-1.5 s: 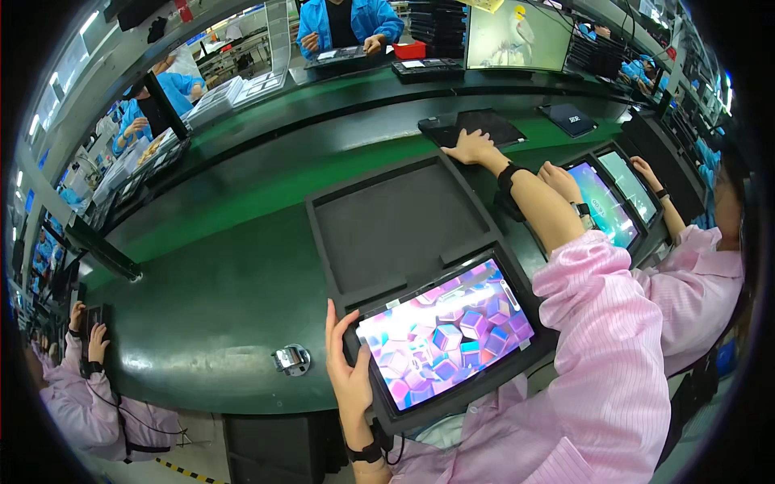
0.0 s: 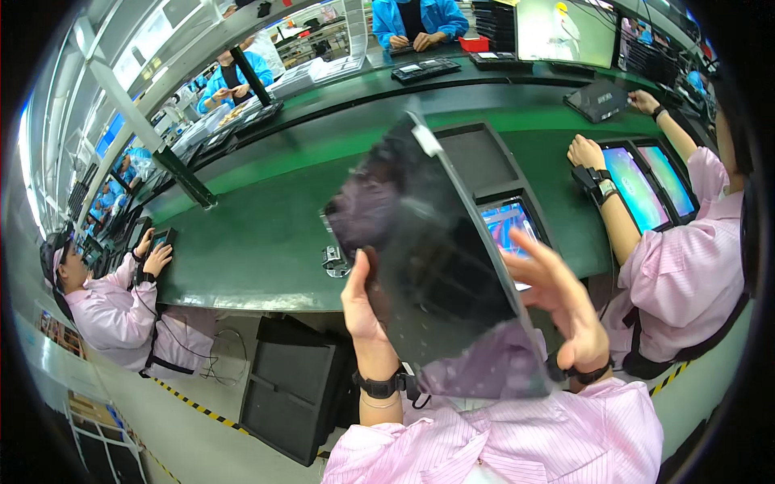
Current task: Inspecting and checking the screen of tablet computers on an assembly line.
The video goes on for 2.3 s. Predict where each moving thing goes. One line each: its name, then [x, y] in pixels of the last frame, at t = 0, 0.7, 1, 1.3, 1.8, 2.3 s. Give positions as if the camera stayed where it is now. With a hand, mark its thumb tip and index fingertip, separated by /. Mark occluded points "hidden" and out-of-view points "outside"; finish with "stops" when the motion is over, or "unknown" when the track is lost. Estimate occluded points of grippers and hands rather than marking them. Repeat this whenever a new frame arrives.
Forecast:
black tablet with dark screen: [430, 266] [490, 222] [484, 222] [484, 225] [499, 249] [484, 227]
left hand: [354, 263]/[367, 248] [468, 313]/[474, 244] [462, 314]/[468, 251] [460, 317]/[467, 253] [495, 351]/[458, 262] [479, 322]/[443, 248]
right hand: [570, 364]/[514, 238] [535, 240]/[526, 235] [537, 240]/[523, 232] [535, 244]/[520, 230] [538, 257]/[529, 253] [530, 245]/[519, 239]

